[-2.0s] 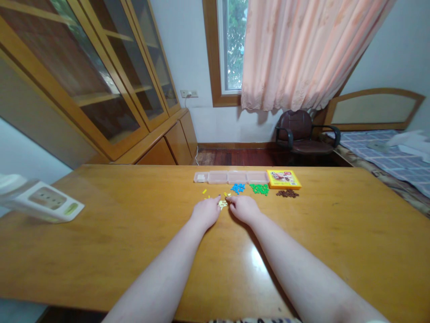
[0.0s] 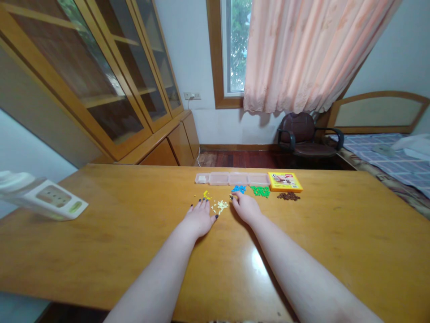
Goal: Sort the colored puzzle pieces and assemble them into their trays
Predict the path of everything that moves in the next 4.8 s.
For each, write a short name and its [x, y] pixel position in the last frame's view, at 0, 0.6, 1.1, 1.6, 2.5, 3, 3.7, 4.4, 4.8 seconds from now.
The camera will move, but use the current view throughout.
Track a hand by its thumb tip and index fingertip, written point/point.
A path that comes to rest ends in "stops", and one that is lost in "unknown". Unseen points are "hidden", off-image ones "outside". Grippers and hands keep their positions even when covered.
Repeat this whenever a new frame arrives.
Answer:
bright yellow puzzle pieces: [206, 195] [205, 193] [205, 193] [204, 191] [201, 188] stops
cream puzzle pieces: [221, 206] [221, 206] [221, 206] [221, 206] [221, 206] [221, 206] [225, 205] [222, 202] [222, 196]
left hand: [215, 213]/[209, 201] [217, 207]/[211, 195] [210, 200]/[198, 191] [213, 200]/[205, 189] [208, 197]/[197, 187] [215, 206]/[203, 195] [228, 210]/[218, 195] [233, 221]/[223, 201] [235, 214]/[227, 197]

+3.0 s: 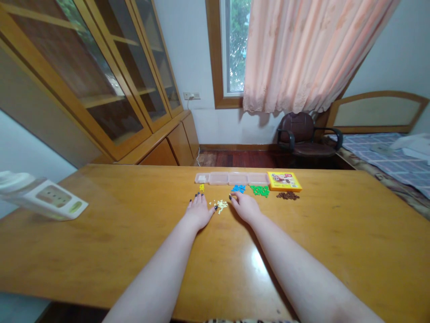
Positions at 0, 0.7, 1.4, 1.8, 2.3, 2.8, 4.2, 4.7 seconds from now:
cream puzzle pieces: [221, 205] [225, 204] [221, 201] [221, 195] [220, 190] [220, 189] stops
left hand: [214, 206]/[203, 195] [227, 210]/[218, 194] [233, 220]/[222, 200] [235, 213]/[226, 196] [231, 211]/[220, 195] [230, 207]/[221, 192] [232, 205]/[226, 191] unknown

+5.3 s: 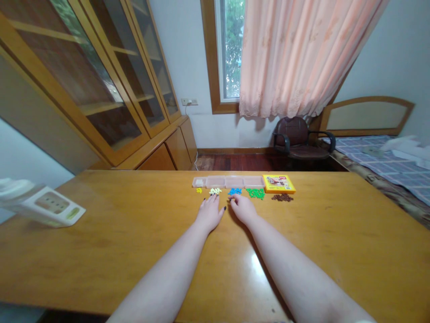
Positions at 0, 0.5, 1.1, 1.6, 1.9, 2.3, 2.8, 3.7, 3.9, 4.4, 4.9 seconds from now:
small clear plastic box with white label: [200, 182] [199, 182] [187, 207] [238, 201] [238, 201] [241, 206] [239, 204] [244, 209] [246, 210] [238, 203] [237, 204]
left hand: [223, 208]/[220, 197] [206, 190]/[206, 181] [190, 221]/[188, 206] [241, 216]/[243, 201] [234, 208]/[234, 194] [238, 210]/[239, 200] [239, 205]/[238, 196] [243, 212]/[241, 193] [241, 216]/[242, 193] [235, 209]/[235, 194] [232, 204]/[231, 197]
right hand: [232, 201]/[229, 199] [234, 199]/[231, 202] [233, 200]/[233, 204] [256, 200]/[253, 200] [244, 207]/[242, 195] [243, 211]/[241, 200] [242, 208]/[236, 201] [251, 200]/[246, 197] [256, 194]/[251, 195] [253, 196]/[252, 192] [247, 203]/[245, 202]

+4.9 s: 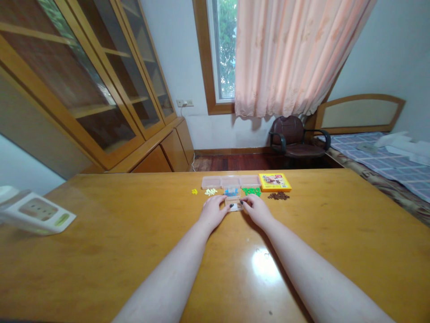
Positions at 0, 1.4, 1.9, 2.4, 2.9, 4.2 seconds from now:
bright yellow puzzle pieces: [194, 192] hidden [229, 219] stops
left hand: [228, 205]/[227, 197] [250, 240]/[234, 219] [223, 215]/[224, 215] [223, 218]/[225, 219] [222, 218]/[223, 219] [225, 222]/[226, 219]
right hand: [243, 203]/[241, 202] [246, 199]/[243, 202] [235, 221]/[233, 218] [235, 223]/[233, 221] stops

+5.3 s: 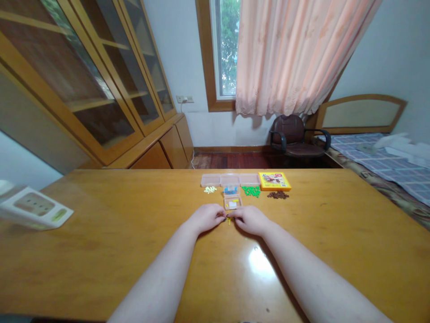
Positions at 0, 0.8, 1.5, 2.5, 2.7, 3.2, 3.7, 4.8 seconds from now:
bright yellow puzzle pieces: [229, 220] [228, 220] [227, 218] [229, 220] [229, 220] [229, 222] [232, 204] [233, 202]
left hand: [224, 218]/[225, 219] [222, 216]/[222, 217] [220, 217]/[223, 217] [223, 206]/[226, 205] [224, 216]/[225, 216] [228, 223]/[227, 224] [225, 206]/[226, 204] [225, 206]/[226, 206]
right hand: [237, 220]/[227, 217] [236, 214]/[236, 217] [235, 215]/[231, 214] [235, 217]/[234, 219] [235, 223]/[234, 224] [232, 224]/[231, 226] [236, 211]/[235, 212] [235, 220]/[233, 223]

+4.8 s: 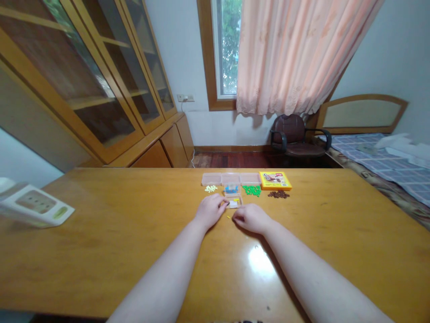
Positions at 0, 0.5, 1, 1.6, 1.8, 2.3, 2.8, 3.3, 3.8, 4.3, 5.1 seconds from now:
small clear plastic box with white label: [234, 202] [234, 202] [233, 202] [232, 203] [233, 203] [233, 204] [209, 203] [187, 180] stops
bright yellow puzzle pieces: [234, 201] [234, 201] [234, 202] [233, 203] [233, 204] [221, 204] [210, 204] [202, 196] [194, 188] [185, 180] [185, 180]
larger translucent plastic box: [212, 179] [212, 179] [212, 179] [212, 179] [212, 179] [212, 179] [212, 179] [212, 179] [213, 178] [214, 187] [230, 201]
left hand: [225, 205]/[227, 205] [227, 218]/[228, 218] [228, 206]/[228, 192] [231, 212]/[223, 184] [229, 210]/[229, 191] [231, 212]/[235, 205] [220, 216]/[213, 206] [195, 188]/[185, 179] [208, 182]/[209, 173] [215, 190]/[216, 183] [234, 205]/[230, 190]
right hand: [236, 219]/[234, 222] [243, 201]/[239, 199] [243, 200]/[239, 199] [237, 209]/[242, 185] [236, 210]/[238, 189] [236, 209]/[232, 203] [237, 207]/[233, 203] [239, 205]/[235, 204] [239, 204]/[235, 204] [241, 202]/[240, 190] [238, 207]/[232, 199]

